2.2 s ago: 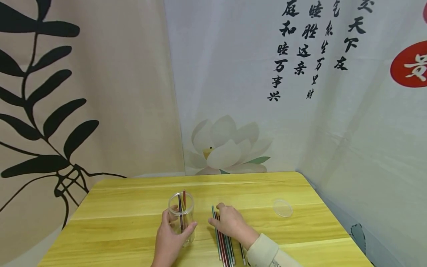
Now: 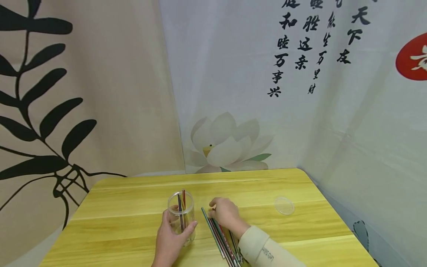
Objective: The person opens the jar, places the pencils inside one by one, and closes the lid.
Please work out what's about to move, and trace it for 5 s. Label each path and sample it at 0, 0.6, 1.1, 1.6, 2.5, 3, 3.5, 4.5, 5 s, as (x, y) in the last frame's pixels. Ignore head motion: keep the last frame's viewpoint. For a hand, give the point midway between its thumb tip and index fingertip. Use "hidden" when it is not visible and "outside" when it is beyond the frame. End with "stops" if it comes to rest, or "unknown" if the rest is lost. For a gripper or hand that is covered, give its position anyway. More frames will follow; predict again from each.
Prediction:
red pencil: (223, 233) (224, 229) (232, 235) (226, 194) (196, 169) (195, 168) (188, 182) (182, 213) (183, 215)
right hand: (205, 209) (210, 205) (225, 221) (224, 186) (198, 161) (193, 162) (186, 171) (173, 201) (174, 202)

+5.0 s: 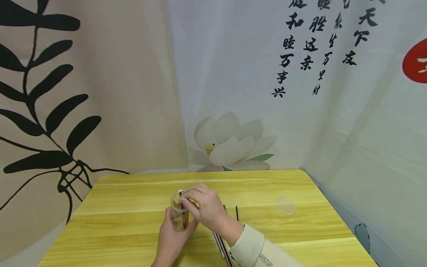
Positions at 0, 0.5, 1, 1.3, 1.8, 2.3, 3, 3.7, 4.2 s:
red pencil: (185, 213) (186, 213) (192, 207) stops
right hand: (177, 200) (178, 199) (195, 195) (232, 189) (253, 201) (245, 209) (245, 212) (242, 202) (239, 204)

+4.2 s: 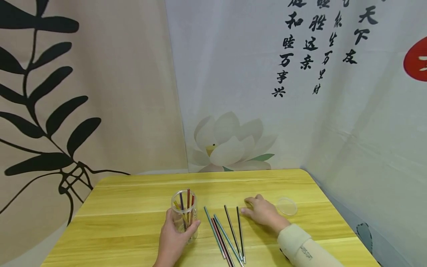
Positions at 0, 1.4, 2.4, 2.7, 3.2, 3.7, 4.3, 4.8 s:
black pencil: (241, 233) (239, 235) (243, 224) (242, 224) (230, 189) (209, 179) (189, 200) (186, 218)
black pencil: (233, 231) (232, 230) (241, 222) (243, 228) (230, 239) stops
right hand: (239, 205) (221, 215) (231, 213) (230, 206) (225, 171) (213, 161) (185, 183) (176, 203)

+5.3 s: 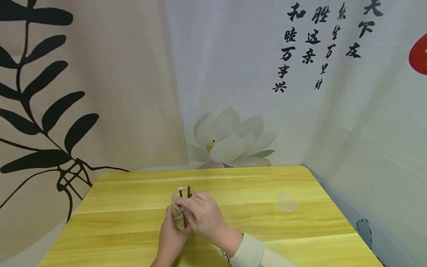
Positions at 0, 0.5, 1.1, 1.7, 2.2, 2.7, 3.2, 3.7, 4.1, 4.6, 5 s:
right hand: (175, 203) (178, 203) (205, 188) (222, 197) (223, 201) (223, 202) (222, 206) (229, 200) (238, 197) (243, 195) (223, 211)

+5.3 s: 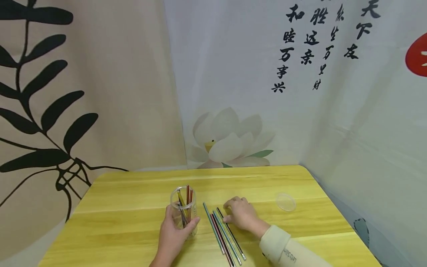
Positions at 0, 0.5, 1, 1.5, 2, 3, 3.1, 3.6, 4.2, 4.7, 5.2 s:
black pencil: (231, 233) (232, 230) (240, 216) (206, 163) (184, 203) stops
clear round plastic lid: (286, 202) (286, 202) (286, 202) (286, 202) hidden hidden hidden hidden (281, 202) (277, 200) (272, 199)
right hand: (220, 213) (221, 211) (224, 201) (209, 151) (177, 188) (240, 175) (245, 176) (266, 193) (273, 203) (269, 198) (265, 201)

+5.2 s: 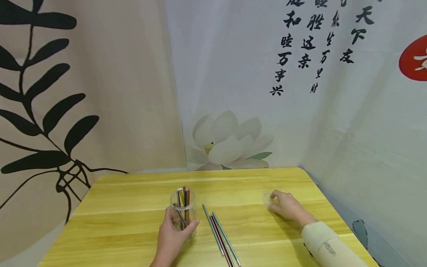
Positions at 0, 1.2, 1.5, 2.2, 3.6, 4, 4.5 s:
teal pencil: (226, 239) (227, 242) (227, 242) (231, 239) (185, 204) (186, 211) (185, 212)
dark red striped pencil: (222, 241) (224, 244) (224, 244) (232, 245) (231, 254) stops
clear round plastic lid: (271, 200) hidden hidden (246, 223) stops
right hand: (263, 203) (208, 221) (211, 220) (214, 218) (180, 189) (179, 197) (182, 201)

